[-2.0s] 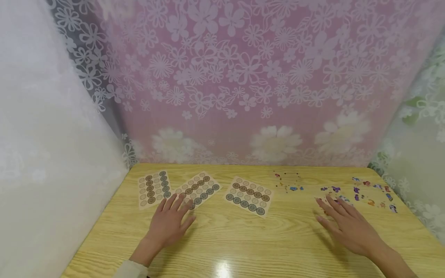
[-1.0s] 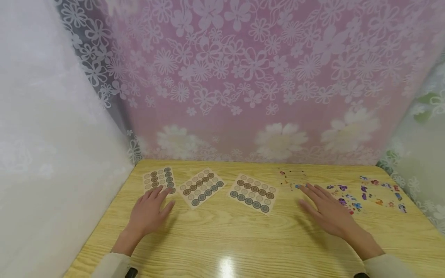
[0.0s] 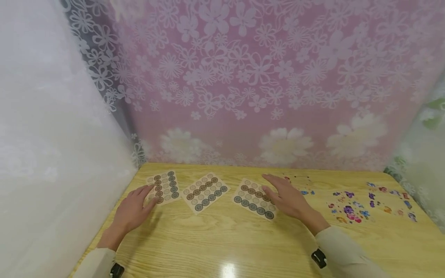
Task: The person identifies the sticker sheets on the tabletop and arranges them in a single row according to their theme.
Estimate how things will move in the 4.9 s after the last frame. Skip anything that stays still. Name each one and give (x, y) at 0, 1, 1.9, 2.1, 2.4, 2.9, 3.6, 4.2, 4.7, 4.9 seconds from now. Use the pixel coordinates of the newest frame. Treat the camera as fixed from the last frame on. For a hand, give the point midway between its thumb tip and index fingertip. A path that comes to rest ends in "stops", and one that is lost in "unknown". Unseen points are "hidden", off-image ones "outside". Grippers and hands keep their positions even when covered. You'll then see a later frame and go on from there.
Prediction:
left hand: (161, 191) (151, 180) (147, 176) (147, 176) (150, 174) (155, 175) (155, 176) stops
right hand: (267, 181) (230, 170) (204, 166) (199, 166) (192, 166) (184, 166) (175, 166) (174, 169) stops

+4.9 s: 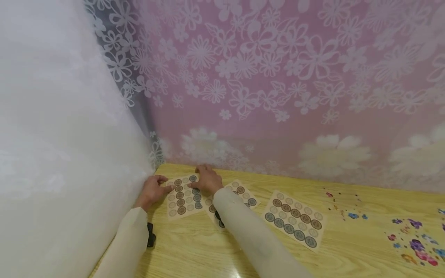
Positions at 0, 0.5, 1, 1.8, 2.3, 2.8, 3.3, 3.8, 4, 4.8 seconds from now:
kraft sheet of round stickers: (184, 196) (185, 197) (185, 198) (184, 200) (186, 199) (184, 196) (177, 189) (184, 193) (189, 205) (195, 261)
left hand: (175, 183) (176, 184) (176, 184) (178, 182) (177, 181) (173, 177) (163, 168) (171, 167) (177, 176) (191, 223)
right hand: (197, 177) (197, 178) (198, 179) (202, 180) (202, 180) (199, 172) (194, 163) (205, 169) (211, 179) (223, 235)

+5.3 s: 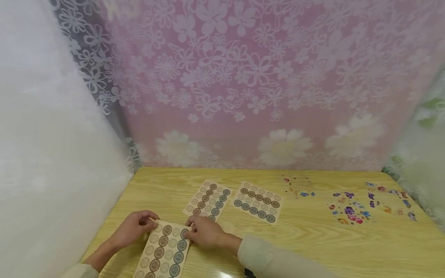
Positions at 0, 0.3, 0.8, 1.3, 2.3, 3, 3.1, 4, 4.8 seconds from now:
left hand: (165, 221) (163, 224) (162, 224) (162, 225) (163, 223) (162, 222) (162, 223) (163, 218) (181, 191)
right hand: (189, 231) (188, 230) (187, 229) (187, 230) (188, 226) (189, 225) (189, 226) (192, 227) (214, 199)

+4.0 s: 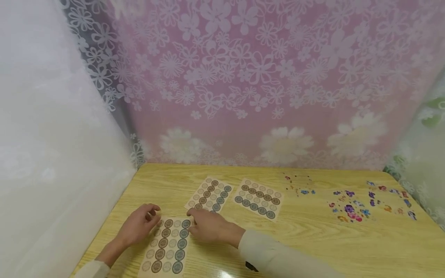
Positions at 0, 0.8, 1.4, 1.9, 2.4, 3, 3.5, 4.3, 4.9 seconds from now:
left hand: (166, 212) (183, 187) (200, 179) (207, 179) (213, 173) (214, 174) (213, 176) stops
right hand: (193, 221) (216, 195) (230, 185) (233, 186) (231, 180) (232, 180) (233, 185) stops

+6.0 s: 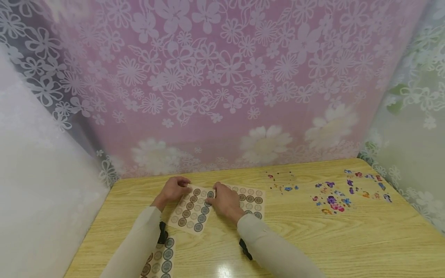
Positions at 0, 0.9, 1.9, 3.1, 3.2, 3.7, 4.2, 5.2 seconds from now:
kraft sheet of round stickers: (193, 209) (200, 210) (200, 245) (197, 263) stops
left hand: (196, 185) (196, 184) (194, 215) (189, 233) stops
right hand: (214, 195) (216, 186) (218, 216) (213, 232) stops

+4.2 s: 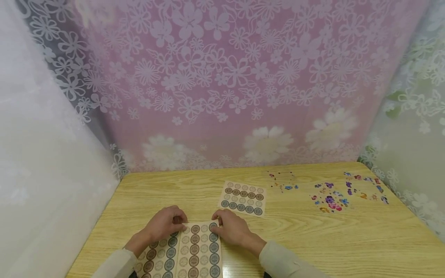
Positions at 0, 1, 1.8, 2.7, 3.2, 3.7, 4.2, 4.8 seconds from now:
left hand: (193, 225) (193, 226) (198, 216) (216, 201) (221, 194) (223, 194) (225, 194) (227, 197)
right hand: (216, 224) (216, 225) (221, 220) (237, 197) (239, 190) (237, 187) (236, 186) (231, 184)

